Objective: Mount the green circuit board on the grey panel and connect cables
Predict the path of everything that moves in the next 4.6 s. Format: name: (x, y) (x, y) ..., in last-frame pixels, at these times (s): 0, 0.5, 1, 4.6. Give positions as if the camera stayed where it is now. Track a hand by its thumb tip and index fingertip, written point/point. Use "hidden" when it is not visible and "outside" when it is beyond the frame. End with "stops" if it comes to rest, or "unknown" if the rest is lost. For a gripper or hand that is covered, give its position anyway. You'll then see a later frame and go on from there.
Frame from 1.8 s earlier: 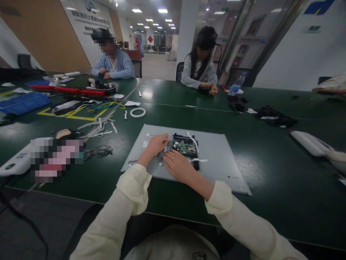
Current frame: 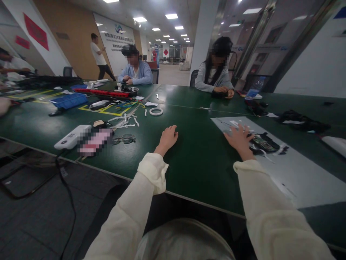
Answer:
grey metal panel: (270, 155) (283, 153) (294, 157) (294, 157)
green circuit board in black frame: (265, 144) (292, 152) (297, 151) (219, 133)
white tape strip: (269, 159) hidden hidden (233, 146)
right hand: (226, 133)/(230, 128) (246, 133)/(253, 132) (254, 138)/(263, 138) (227, 135)/(225, 133)

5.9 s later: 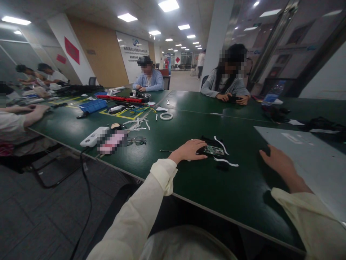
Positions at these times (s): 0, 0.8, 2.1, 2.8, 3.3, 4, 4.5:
grey metal panel: (314, 166) (314, 166) (314, 166) (314, 166) (311, 170) (265, 174) (237, 166)
green circuit board in black frame: (212, 150) (213, 150) (213, 150) (215, 150) (213, 137) (212, 131) (223, 153)
white tape strip: (227, 162) (227, 162) (227, 162) (226, 162) (225, 145) (226, 135) (235, 167)
left hand: (207, 157)/(209, 145) (207, 157)/(209, 145) (210, 156)/(210, 146) (208, 155)/(209, 146) (204, 144)/(204, 135) (201, 137)/(201, 128) (213, 158)/(215, 149)

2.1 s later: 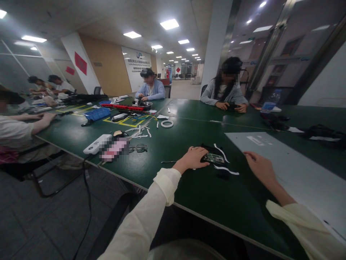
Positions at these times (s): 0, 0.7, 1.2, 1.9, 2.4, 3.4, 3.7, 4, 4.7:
grey metal panel: (289, 172) (289, 172) (304, 178) (264, 183) (239, 174) (227, 170) stops
green circuit board in black frame: (212, 157) (214, 158) (211, 145) (210, 140) (222, 161) stops
white tape strip: (227, 170) (226, 170) (224, 153) (225, 143) (235, 175) (232, 174) stops
left hand: (210, 164)/(210, 154) (208, 163)/(209, 154) (204, 151)/(204, 142) (201, 145)/(200, 136) (213, 166)/(215, 157) (212, 168)/(215, 159) (210, 158)/(211, 149) (188, 146)/(185, 141) (189, 147)/(185, 144)
right hand: (247, 155)/(244, 154) (244, 155)/(240, 155) (238, 155)/(234, 157) (213, 184)/(207, 185) (209, 195)/(203, 196) (209, 194)/(204, 196) (208, 193)/(204, 196) (208, 193)/(204, 195) (208, 193)/(201, 192)

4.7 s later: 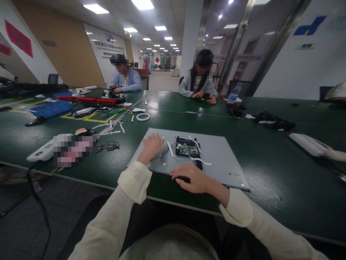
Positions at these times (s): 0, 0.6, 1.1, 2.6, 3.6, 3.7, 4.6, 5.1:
left hand: (164, 139)/(161, 136) (193, 143)/(190, 140) (189, 144)/(190, 137) (192, 145)/(192, 142) (194, 146)/(196, 144) (194, 146)/(196, 144) (191, 143)/(190, 142) (187, 137)/(191, 136)
right hand: (178, 181)/(172, 182) (176, 181)/(170, 181) (176, 181)/(170, 182) (205, 151)/(200, 152) (206, 150)/(202, 151) (205, 150)/(202, 151) (204, 150)/(201, 152) (199, 158)/(200, 160)

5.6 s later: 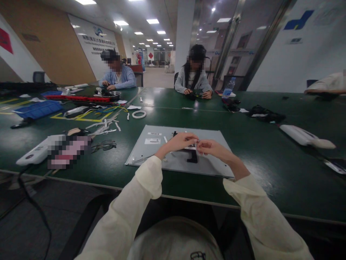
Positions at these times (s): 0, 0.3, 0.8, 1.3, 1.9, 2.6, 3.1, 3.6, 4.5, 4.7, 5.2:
white tape strip: (194, 147) (197, 146) (194, 150) (195, 152) (194, 153) (202, 156) stops
white tape strip: (165, 139) (165, 139) (165, 139) (165, 139) (165, 139) (167, 144) (168, 146) (166, 145) (169, 141) (168, 140) (168, 143)
left hand: (196, 140)/(199, 140) (197, 146)/(195, 150) (190, 150)/(187, 156) (190, 152)/(186, 155) (190, 154)/(186, 156) (178, 143)/(178, 144) (163, 138)/(164, 136) (163, 139)/(165, 136) (169, 133)/(168, 130) (169, 134)/(170, 133) (167, 139)/(170, 138)
right hand: (197, 150)/(198, 151) (199, 147)/(200, 149) (199, 150)/(197, 151) (201, 150)/(198, 148) (199, 152)/(199, 149) (206, 147)/(203, 144) (198, 150)/(194, 145) (172, 153)/(171, 152) (174, 144)/(171, 144) (173, 147)/(169, 145) (170, 152)/(168, 151)

